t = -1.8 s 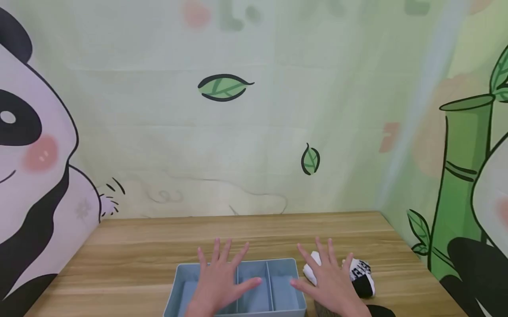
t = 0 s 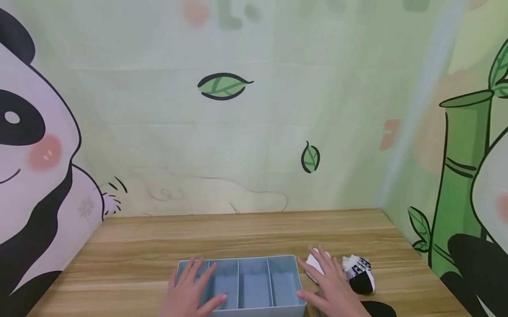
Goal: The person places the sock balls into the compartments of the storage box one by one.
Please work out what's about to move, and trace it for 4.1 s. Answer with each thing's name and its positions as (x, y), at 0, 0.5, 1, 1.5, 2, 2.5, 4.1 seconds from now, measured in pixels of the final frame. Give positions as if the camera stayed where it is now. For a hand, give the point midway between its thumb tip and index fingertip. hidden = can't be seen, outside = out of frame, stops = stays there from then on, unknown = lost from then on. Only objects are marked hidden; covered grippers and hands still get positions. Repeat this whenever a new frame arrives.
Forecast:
left hand: (222, 269) (211, 271) (197, 270) (183, 273) stops
right hand: (290, 264) (289, 265) (288, 266) (289, 266) (290, 266) (295, 267) (327, 283)

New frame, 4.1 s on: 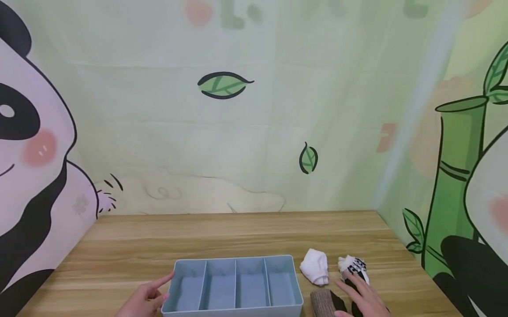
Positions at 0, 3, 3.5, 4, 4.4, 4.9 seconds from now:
black patterned sock ball: (357, 311) (357, 311) (366, 303) (370, 300) (369, 293) (360, 283)

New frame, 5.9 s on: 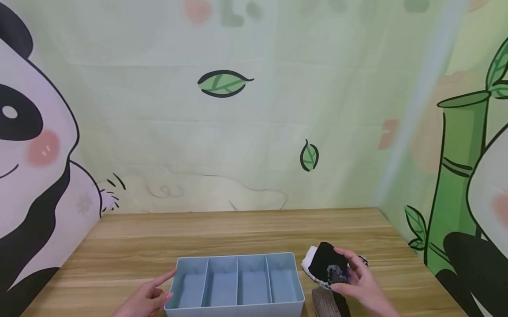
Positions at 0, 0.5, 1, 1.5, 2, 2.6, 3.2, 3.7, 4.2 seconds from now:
black patterned sock ball: (329, 265) (315, 266) (300, 267) (289, 274) (285, 278) (284, 282) stops
right hand: (323, 257) (309, 254) (294, 257) (283, 262) (277, 265) (278, 264) (284, 266) (291, 272) (299, 281)

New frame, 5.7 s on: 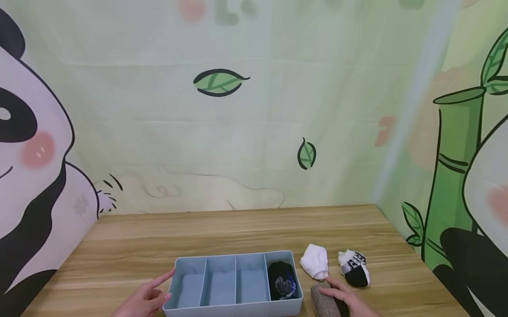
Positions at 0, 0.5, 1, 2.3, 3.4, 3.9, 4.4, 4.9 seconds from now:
brown sock ball: (329, 302) (329, 301) (329, 301) (321, 278) (297, 269) (285, 267) (273, 265) (259, 267)
right hand: (315, 292) (313, 293) (314, 291) (308, 269) (287, 262) (276, 260) (263, 257) (250, 261)

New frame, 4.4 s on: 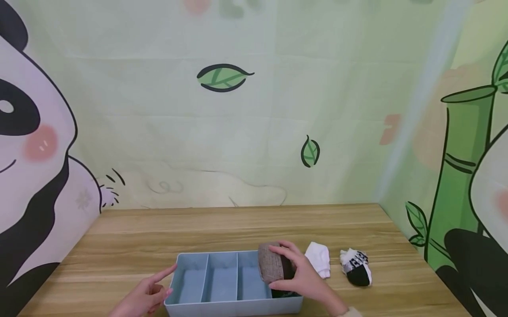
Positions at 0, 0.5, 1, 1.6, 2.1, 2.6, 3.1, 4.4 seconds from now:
brown sock ball: (275, 263) (261, 265) (255, 269) (253, 273) (252, 278) stops
right hand: (265, 255) (251, 259) (246, 263) (243, 267) (242, 268) (250, 263) (263, 259) (295, 255)

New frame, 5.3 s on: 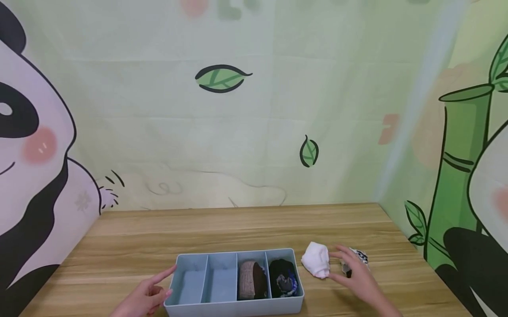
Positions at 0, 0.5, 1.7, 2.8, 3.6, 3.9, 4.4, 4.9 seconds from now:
black-and-white lettered sock ball: (355, 263) (355, 263) (354, 266) (352, 266) (345, 256) (341, 253) (330, 250) (314, 249)
right hand: (320, 256) (330, 253) (338, 261) (336, 259) (331, 247) (327, 246) (318, 244) (302, 243)

